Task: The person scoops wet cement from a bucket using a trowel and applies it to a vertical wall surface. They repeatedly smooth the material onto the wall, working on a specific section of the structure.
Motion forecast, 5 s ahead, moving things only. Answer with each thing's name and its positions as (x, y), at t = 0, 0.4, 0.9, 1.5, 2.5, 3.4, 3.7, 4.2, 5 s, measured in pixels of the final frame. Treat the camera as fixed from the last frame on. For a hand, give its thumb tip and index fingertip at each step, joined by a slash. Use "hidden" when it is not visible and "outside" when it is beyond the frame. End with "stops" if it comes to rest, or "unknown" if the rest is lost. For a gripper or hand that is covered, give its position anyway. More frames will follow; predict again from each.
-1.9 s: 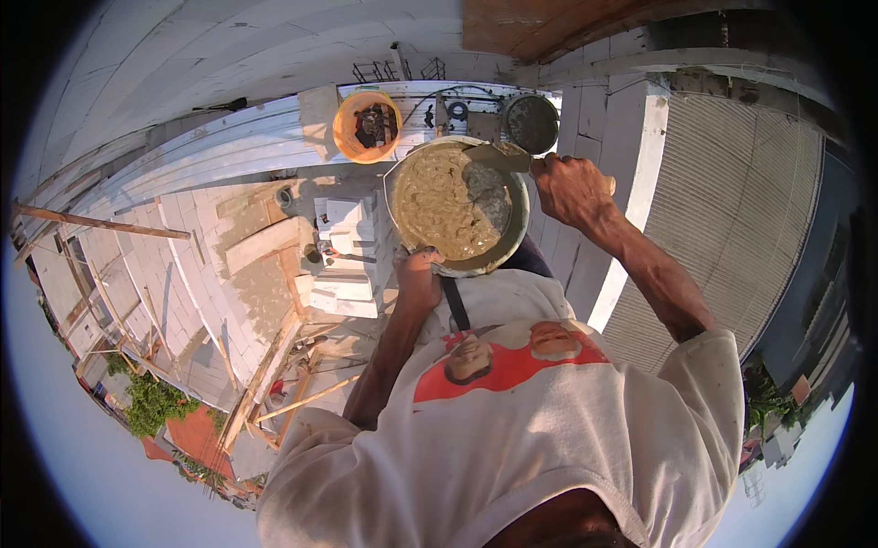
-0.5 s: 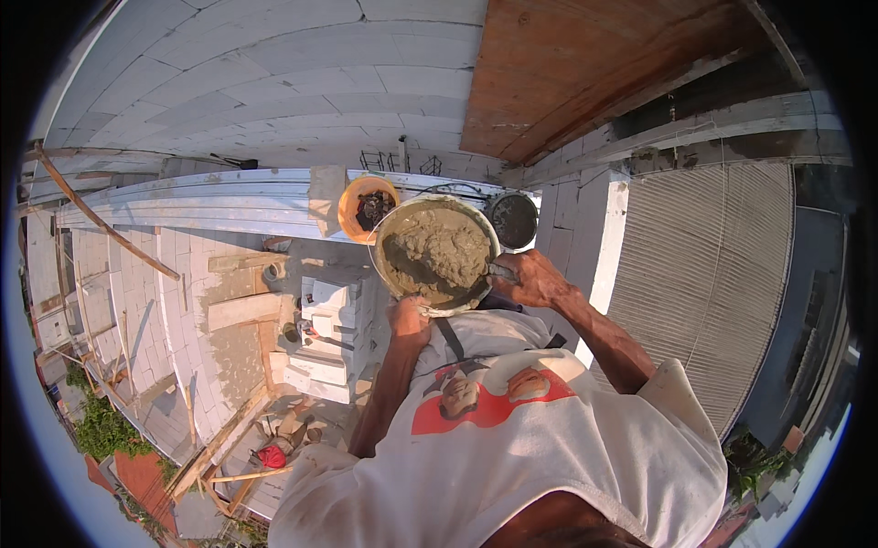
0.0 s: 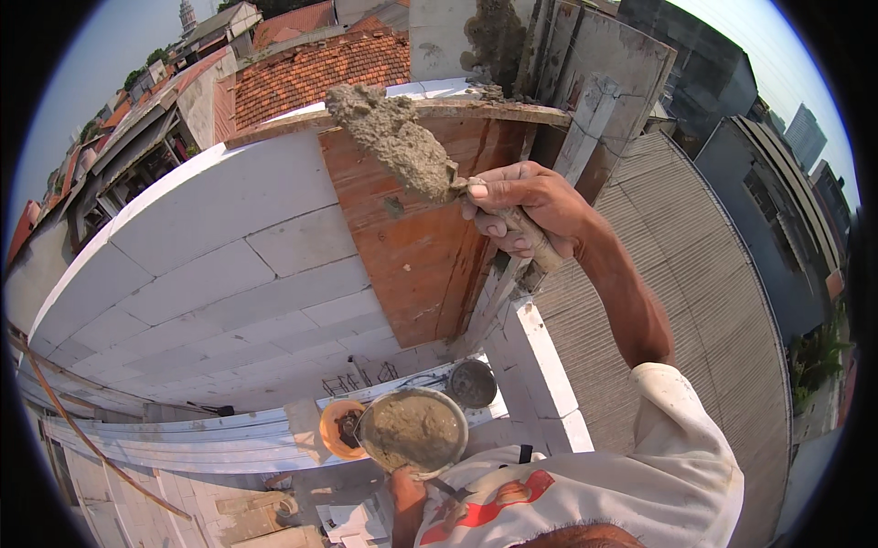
pale green cement bucket: (414, 433) (424, 427) (428, 429) (431, 428) (440, 446) (428, 421) (430, 425) (430, 431) (418, 428)
pointed trowel with wooden handle: (428, 169) (528, 105) (452, 387) (454, 421) (422, 388) (443, 343) (445, 391) (457, 422) (429, 417)
left hand: (421, 476)/(420, 470) (424, 472)/(424, 467) (420, 466)/(417, 461) (429, 471)/(424, 462) (424, 459)/(424, 454) (427, 467)/(422, 456) (423, 465)/(415, 453) stops
right hand: (483, 186)/(486, 213) (540, 95)/(529, 85) (485, 379)/(481, 379) (474, 424)/(467, 419) (457, 402)/(456, 385) (483, 348)/(480, 334) (469, 397)/(471, 393) (468, 426)/(462, 417) (465, 423)/(464, 407)

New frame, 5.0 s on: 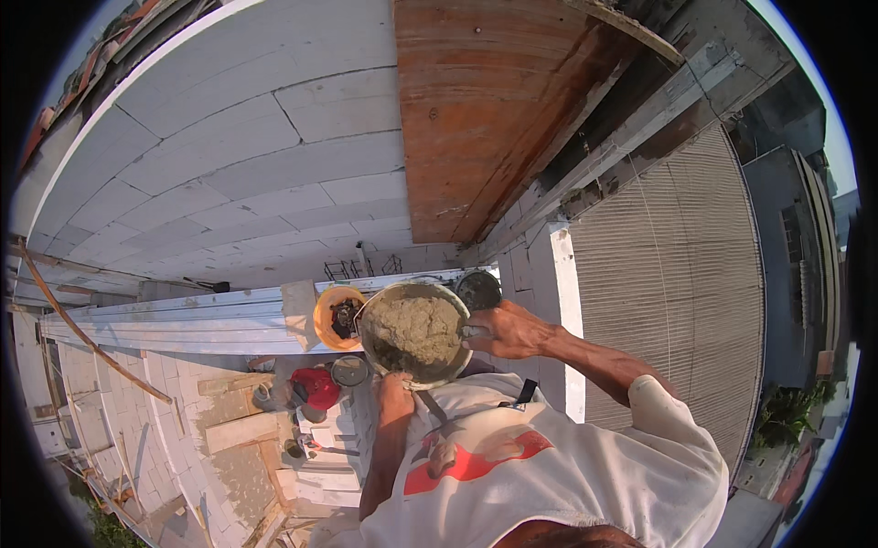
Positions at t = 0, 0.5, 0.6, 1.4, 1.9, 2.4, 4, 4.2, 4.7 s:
pale green cement bucket: (416, 334) (423, 329) (425, 330) (430, 332) (431, 332) (419, 326) (430, 309) (438, 306) (436, 294)
pointed trowel with wooden handle: (439, 326) outside outside (451, 308) (452, 341) (439, 330) (462, 336) (453, 341) (449, 319)
left hand: (404, 369)/(404, 363) (403, 381)/(406, 370) (405, 381)/(410, 371) (413, 372)/(408, 357) (412, 370)/(407, 354) (400, 376)/(403, 371) (391, 321)/(391, 292) (396, 319)/(397, 292) (393, 317)/(388, 295)
right hand: (477, 342)/(477, 324) (690, 11)/(670, 22) (706, 4)/(687, 12) (476, 318)/(476, 310) (461, 349)/(454, 336) (465, 347)/(465, 335) (481, 352)/(485, 341) (470, 356)/(471, 343) (474, 351)/(478, 333)

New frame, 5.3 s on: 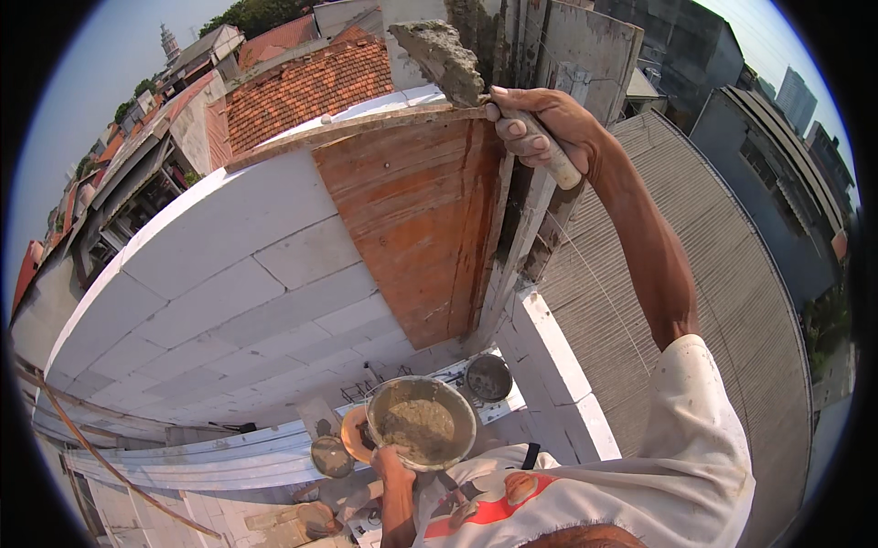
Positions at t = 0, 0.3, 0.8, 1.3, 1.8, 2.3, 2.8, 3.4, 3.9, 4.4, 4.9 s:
pale green cement bucket: (421, 423) (420, 429) (434, 400) (438, 393) (433, 397) (431, 393) (413, 418) (413, 422) (430, 399) (432, 387) (414, 386)
pointed trowel with wooden handle: (461, 79) (466, 91) (468, 384) (461, 405) (445, 415) (440, 402) (391, 255) (444, 234) (459, 390) (440, 412) (426, 409)
left hand: (400, 445)/(392, 436) (401, 455)/(391, 446) (405, 421)/(403, 405) (408, 415)/(400, 393) (401, 423)/(395, 402) (405, 423)/(395, 411) (387, 437)/(384, 428) (397, 445)/(385, 433) (404, 419)/(400, 403) (390, 405)/(391, 388) (386, 420)/(375, 405)
right hand: (501, 90)/(499, 115) (499, 111)/(495, 136) (491, 395)/(496, 394) (486, 411)/(483, 401) (468, 424)/(464, 415) (469, 418)/(467, 406) (443, 266)/(457, 281) (479, 276)/(485, 268) (485, 403)/(488, 397) (469, 425)/(465, 413) (459, 424)/(456, 410)

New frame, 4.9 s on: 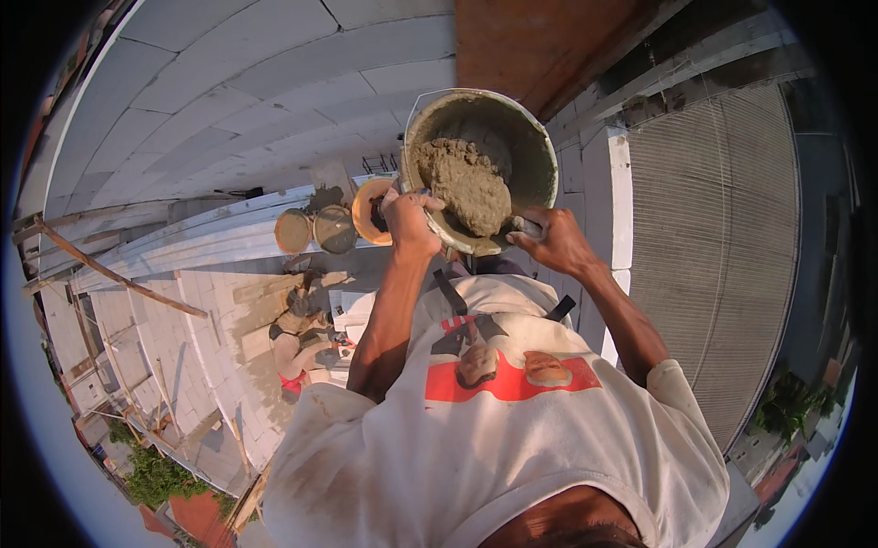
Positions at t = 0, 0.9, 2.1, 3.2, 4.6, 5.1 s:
pale green cement bucket: (480, 171) (439, 213) (477, 160) (484, 164) (447, 204) (485, 181)
pointed trowel with wooden handle: (484, 204) hidden (544, 185) (478, 180) (590, 56) (513, 187)
left hand: (431, 201)/(424, 179) (413, 242)/(404, 226) (432, 181)/(429, 163) (437, 188)/(432, 174) (420, 228)/(408, 204) (443, 194)/(443, 177)

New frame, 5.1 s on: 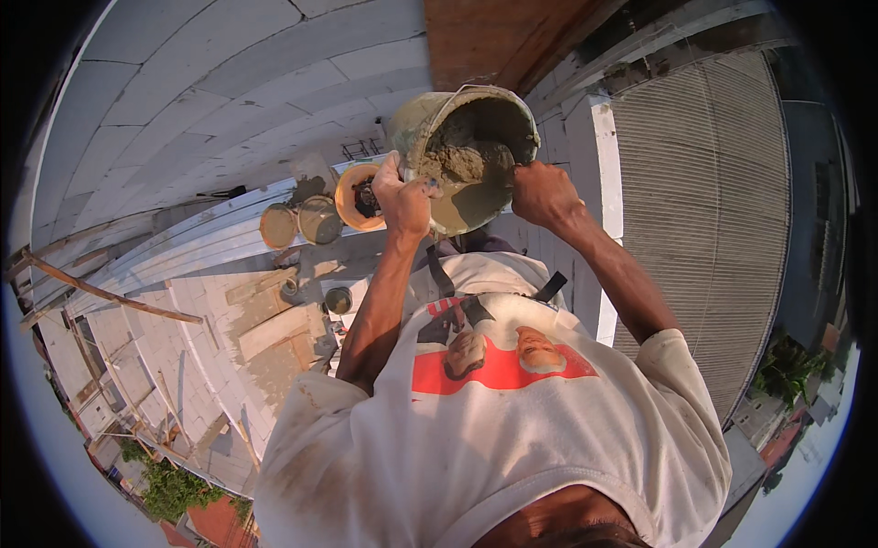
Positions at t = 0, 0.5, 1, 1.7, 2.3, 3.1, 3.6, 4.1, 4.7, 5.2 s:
pale green cement bucket: (466, 159) (471, 135) (439, 140) (426, 177) (465, 133) (491, 132) (462, 113) (400, 170) (467, 135) (490, 119)
pointed trowel with wooden handle: (497, 163) (461, 169) (482, 124) hidden (473, 130) (475, 162) (471, 144) hidden (514, 139) (522, 104)
left hand: (422, 175)/(421, 158) (420, 165)/(410, 139) (402, 175)/(398, 149) (397, 207)/(382, 185) (407, 144)/(409, 123) (431, 158)/(425, 140) (418, 163)/(393, 126) (370, 207)/(348, 187) (410, 158)/(407, 138) (423, 122)/(426, 110)
right hand: (524, 193)/(525, 186) (490, 199)/(490, 181) (532, 162)/(535, 151) outside (509, 176)/(502, 152) (499, 195)/(495, 174) (506, 189)/(509, 170) unknown

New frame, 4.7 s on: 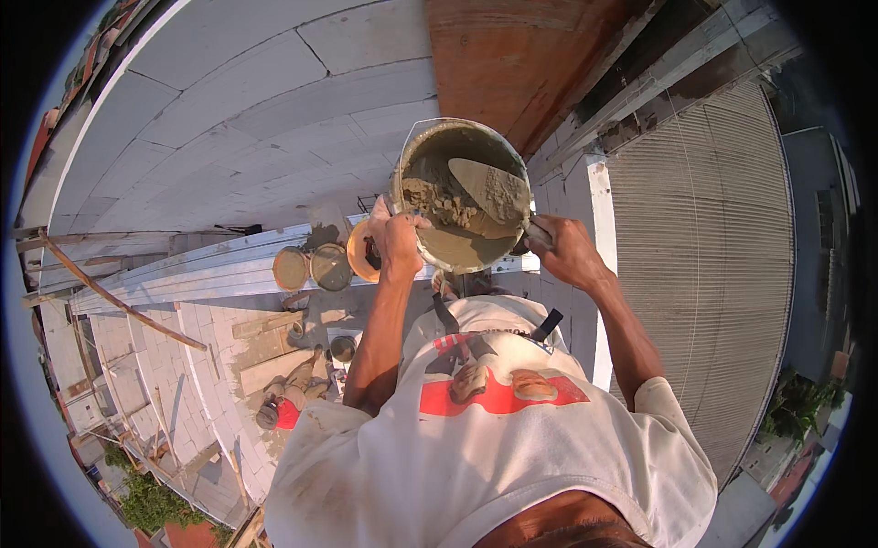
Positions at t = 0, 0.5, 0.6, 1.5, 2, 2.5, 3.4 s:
pale green cement bucket: (462, 195) (481, 180) (483, 178) (499, 171) (495, 160) (421, 180) (438, 195)
pointed trowel with wooden handle: (503, 197) (511, 164) (508, 165) (506, 193) (475, 191) outside (464, 182)
left hand: (412, 215)/(410, 197) (422, 183)/(425, 171) (428, 184)/(429, 174) (448, 207)/(429, 202) (447, 173)/(427, 161) (384, 205)/(379, 196) (393, 220)/(386, 198)
right hand: (537, 244)/(536, 230) (535, 213)/(535, 190) (528, 213)/(525, 190) (535, 225)/(533, 210) (493, 236)/(492, 225) (577, 45)/(570, 70) (502, 219)/(500, 203)

